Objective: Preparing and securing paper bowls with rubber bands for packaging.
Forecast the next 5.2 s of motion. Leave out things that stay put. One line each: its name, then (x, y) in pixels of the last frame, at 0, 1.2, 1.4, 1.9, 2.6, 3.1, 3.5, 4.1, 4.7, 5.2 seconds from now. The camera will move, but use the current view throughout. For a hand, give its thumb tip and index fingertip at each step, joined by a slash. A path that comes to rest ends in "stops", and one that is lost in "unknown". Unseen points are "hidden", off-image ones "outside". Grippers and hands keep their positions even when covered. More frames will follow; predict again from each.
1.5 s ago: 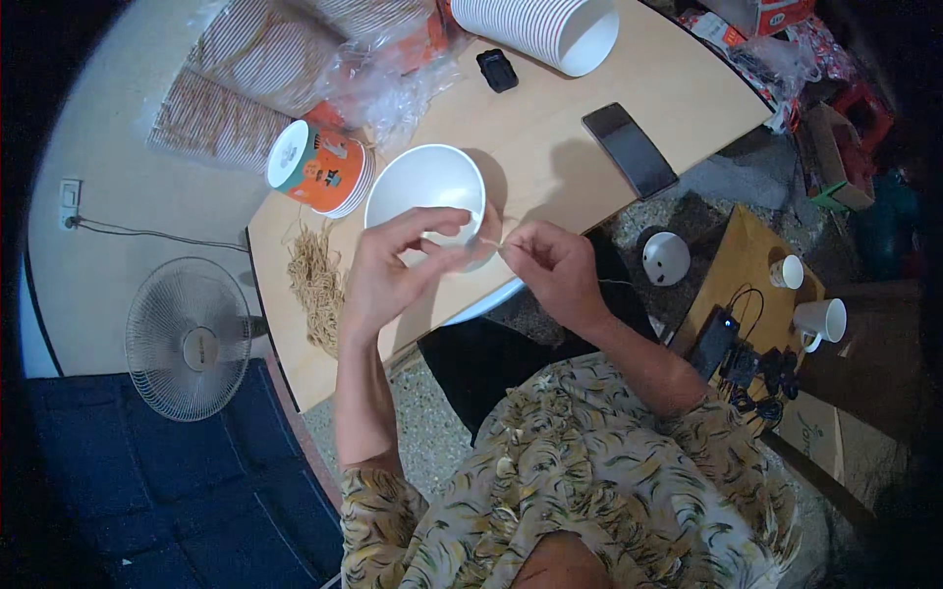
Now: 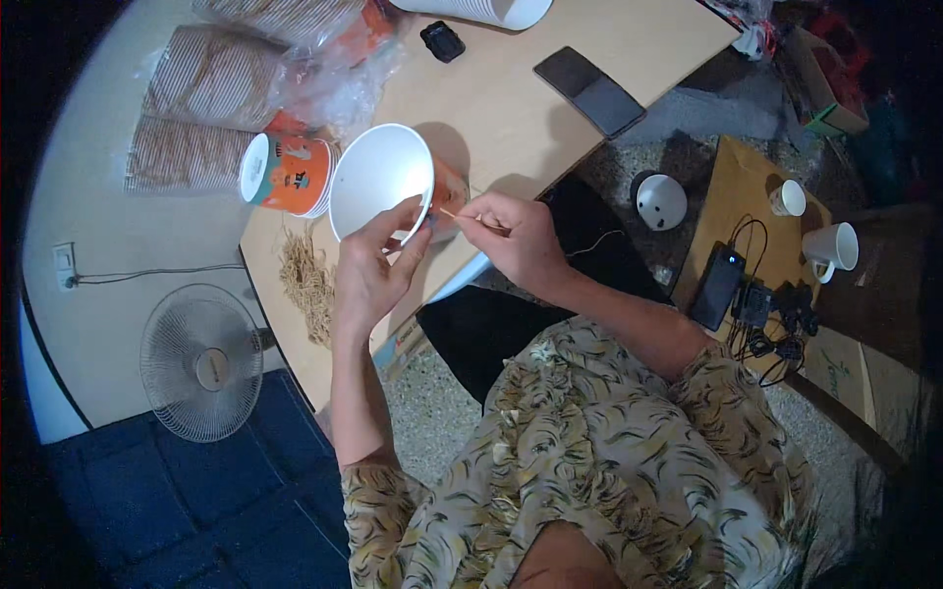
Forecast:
orange paper bowl with white interior: (395, 187) (381, 185) (378, 188) (335, 242) stops
tan twine strand: (494, 231) (460, 197) (455, 199) (434, 186) (481, 177) (409, 173) (411, 153) (408, 173) (392, 181) (400, 189)
left hand: (430, 235)/(417, 197) (431, 210)/(438, 186) (426, 223)/(436, 194) (416, 197)/(419, 189) (441, 206)/(424, 177) (403, 143)/(429, 148) (394, 165)/(412, 170) (383, 192)/(395, 190) (389, 201)/(382, 175) (393, 202)/(388, 193)
right hand: (464, 224)/(469, 221) (450, 202)/(450, 196) (455, 202)/(455, 198) (443, 193)/(443, 182) (461, 146)/(453, 146) (395, 157)/(400, 158) (409, 146)/(412, 147) (415, 149)/(414, 151) (400, 173)/(406, 178) (401, 172)/(414, 182)

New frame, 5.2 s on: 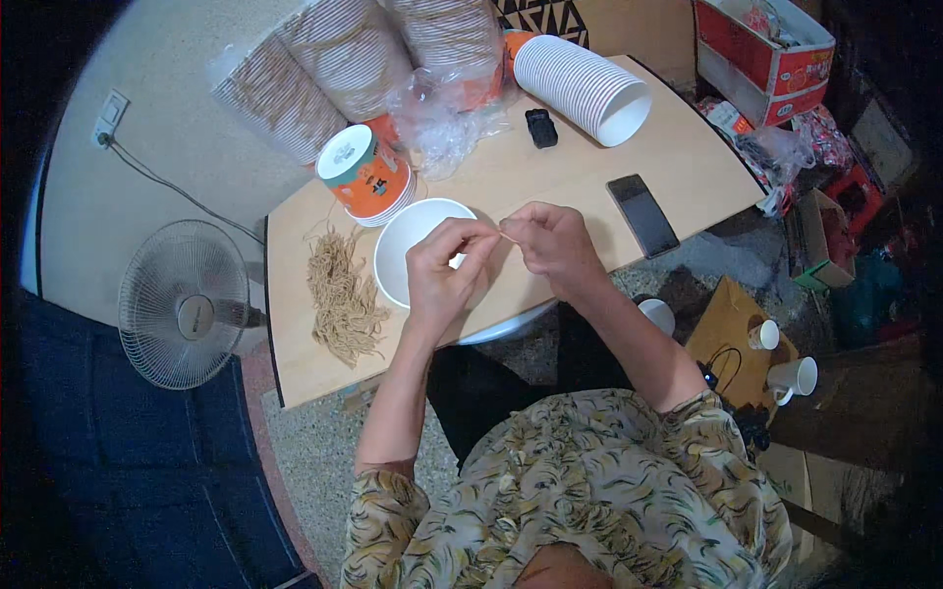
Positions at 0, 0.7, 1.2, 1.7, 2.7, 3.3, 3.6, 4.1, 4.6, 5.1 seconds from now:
tan twine strand: (501, 234) (498, 228) (495, 234) (497, 238) (503, 242) (499, 247) (503, 244) (504, 241) (511, 236) (545, 247)
left hand: (491, 242)/(491, 233) (486, 238)/(489, 229) (482, 235)/(484, 223) (487, 240)/(488, 233) (492, 246)/(495, 239) (490, 254)/(492, 247) (491, 251)/(488, 242) (491, 250)/(488, 241) (499, 249)/(502, 230) (502, 264)/(499, 258)
right hand: (509, 222)/(513, 234) (503, 231)/(504, 232) (510, 245)/(512, 230) (507, 243)/(508, 236) (510, 229)/(503, 228) (501, 250)/(501, 247) (508, 244)/(506, 242) (509, 240)/(505, 238) (522, 226)/(521, 229) (589, 234)/(597, 236)

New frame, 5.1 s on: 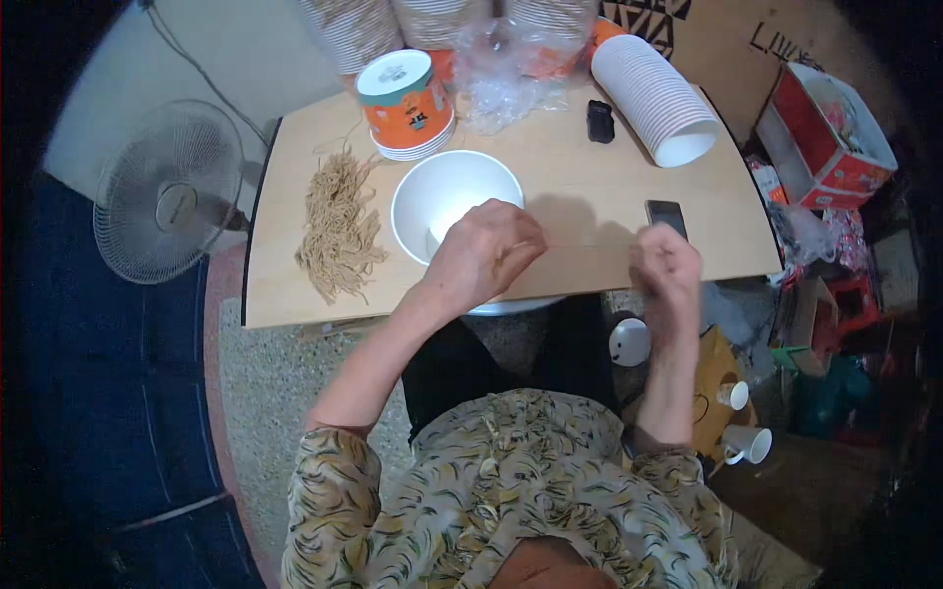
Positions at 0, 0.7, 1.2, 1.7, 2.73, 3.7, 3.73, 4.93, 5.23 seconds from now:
orange paper bowl with white interior: (455, 211) (452, 207) (476, 183) (476, 183) (476, 183) (462, 216) (461, 216) (477, 226) (477, 226)
tan twine strand: (589, 247) (624, 234) (577, 196) (549, 273) (584, 173) (514, 183) (513, 184) (522, 201) (504, 187)
left hand: (537, 249)/(536, 241) (432, 274)/(442, 234) (581, 274)/(586, 246) (536, 323)/(535, 315) (424, 227)/(427, 215) (460, 222)/(475, 193) (459, 222)/(474, 193) (482, 271)/(485, 258) (486, 244)/(494, 218)
right hand: (638, 252)/(643, 256) (718, 265)/(714, 242) (626, 241)/(631, 215) (578, 279)/(581, 246) (615, 218)/(617, 218) (506, 225)/(512, 220) (507, 224)/(512, 219) (528, 237)/(522, 221) (495, 250)/(484, 238)

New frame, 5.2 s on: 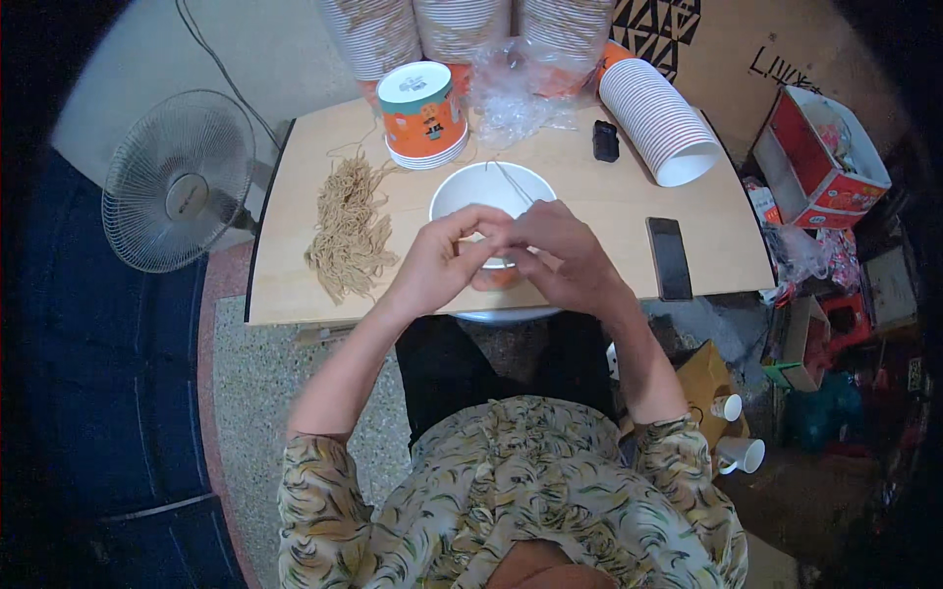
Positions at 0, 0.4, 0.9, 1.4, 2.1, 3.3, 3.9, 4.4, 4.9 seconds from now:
tan twine strand: (520, 196) (500, 229) (509, 221) (521, 229) (527, 233) (494, 255) stops
left hand: (500, 249)/(508, 226) (495, 257)/(500, 209) (498, 260)/(488, 204) (511, 276)/(505, 224) (487, 266)/(493, 266) (475, 266)/(476, 255) (477, 256)/(481, 256) (482, 258)/(484, 254) (484, 265)/(483, 254)
right hand: (510, 254)/(501, 242) (510, 220)/(500, 204) (536, 242)/(531, 224) (533, 263)/(533, 255) (521, 254)/(519, 252) (497, 252)/(496, 258) (500, 264)/(501, 255) (499, 257)/(504, 254) (497, 255)/(500, 257)

